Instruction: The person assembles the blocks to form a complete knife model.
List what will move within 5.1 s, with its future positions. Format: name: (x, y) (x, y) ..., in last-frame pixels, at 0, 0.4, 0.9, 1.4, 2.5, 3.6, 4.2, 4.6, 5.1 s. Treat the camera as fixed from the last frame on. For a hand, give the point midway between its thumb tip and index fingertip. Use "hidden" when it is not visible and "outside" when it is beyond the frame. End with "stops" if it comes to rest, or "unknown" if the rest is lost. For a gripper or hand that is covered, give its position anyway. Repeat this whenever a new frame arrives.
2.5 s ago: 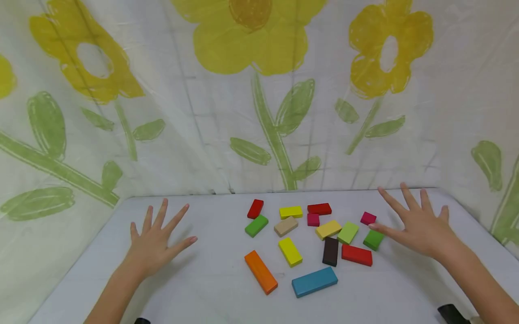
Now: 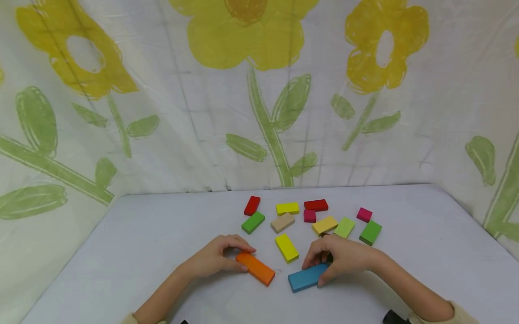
long orange block: (255, 267) (254, 260) (253, 256) (252, 252) (241, 237) (234, 237) stops
long blue block: (310, 276) (305, 273) (300, 266) (295, 258) (277, 237) (272, 235) stops
bright yellow block: (286, 248) (286, 248) (286, 246) (283, 238) (269, 220) stops
tan wooden block: (282, 221) (282, 221) (282, 221) (283, 221) (277, 208) stops
left hand: (249, 260) (247, 258) (245, 254) (245, 251) (234, 236) (227, 237) stops
right hand: (308, 274) (303, 271) (298, 266) (291, 260) (275, 237) stops

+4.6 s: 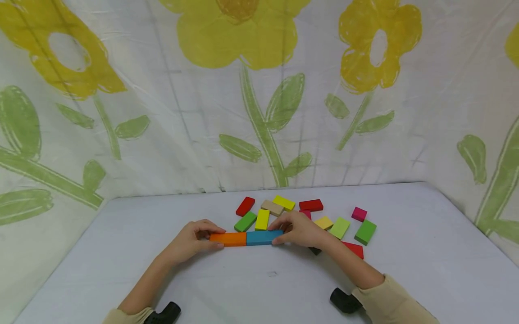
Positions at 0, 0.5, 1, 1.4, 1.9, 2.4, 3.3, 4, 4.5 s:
bright yellow block: (262, 220) (262, 220) (262, 220) (262, 220) (263, 220) (271, 219) (292, 222) (294, 224) (296, 230)
tan wooden block: (272, 208) (272, 208) (272, 208) (272, 208) hidden hidden (295, 203) stops
bright yellow block: (284, 202) (284, 202) (284, 202) (284, 202) (284, 202) (289, 196) (296, 194) stops
red block: (311, 205) (311, 205) (311, 205) (311, 205) (311, 205) (311, 205) (324, 204) stops
pale yellow block: (323, 223) (323, 223) (323, 223) (323, 223) (323, 223) (323, 223) (322, 234) stops
right hand: (267, 237) (267, 236) (268, 235) (263, 222) (254, 221) (263, 219) (290, 220) (288, 224) (291, 230)

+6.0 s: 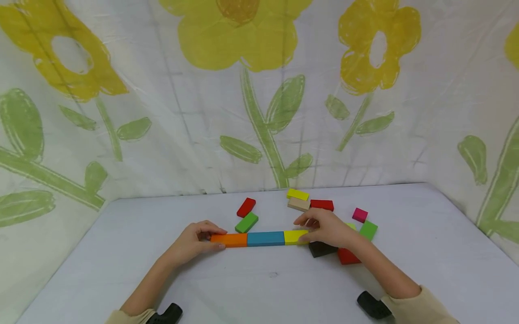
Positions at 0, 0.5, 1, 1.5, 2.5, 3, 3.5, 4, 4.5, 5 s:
dark brown block: (323, 248) (323, 248) (322, 246) (327, 245) (322, 235) stops
pale yellow block: (322, 233) (322, 233) (322, 233) (322, 232) (324, 223) stops
right hand: (293, 232) (311, 231) (316, 248) (320, 246) (314, 235) (313, 236) (313, 236) (318, 233) (337, 232) (345, 236)

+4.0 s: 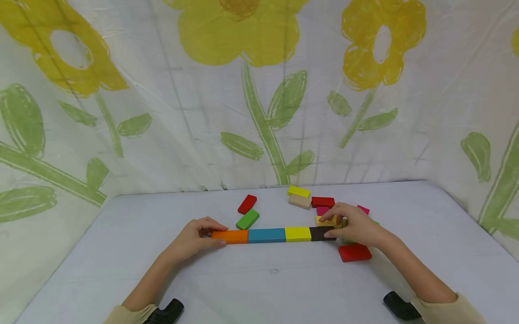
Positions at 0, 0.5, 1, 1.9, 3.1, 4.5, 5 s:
green block: (372, 226) (372, 226) (370, 233) (380, 238) (377, 232) stops
right hand: (319, 230) (338, 230) (347, 233) (354, 232) (345, 231) (349, 246) (344, 255)

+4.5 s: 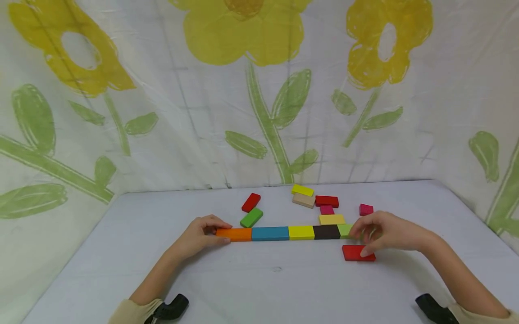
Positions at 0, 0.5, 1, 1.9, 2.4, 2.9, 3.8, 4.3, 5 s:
red block: (358, 253) (358, 253) (355, 249) (303, 230) (282, 234) (279, 242) (278, 248) stops
right hand: (352, 245) (347, 254) (343, 248) (293, 231) (272, 235) (270, 244) (273, 248) (274, 248) (267, 248)

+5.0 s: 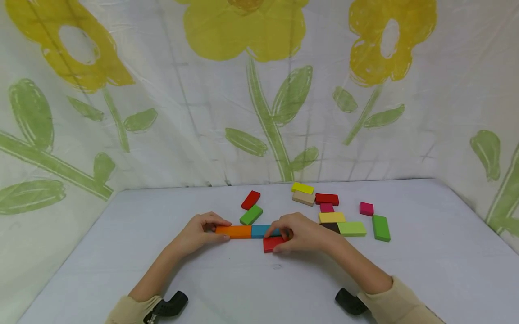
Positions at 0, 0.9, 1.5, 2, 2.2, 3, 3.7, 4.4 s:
green block: (251, 214) (251, 214) (251, 214) (251, 214) (251, 215) (260, 216) (269, 224) (279, 251)
right hand: (267, 246) (266, 244) (264, 233) (247, 217) (244, 219) (250, 216) (260, 226) (267, 254)

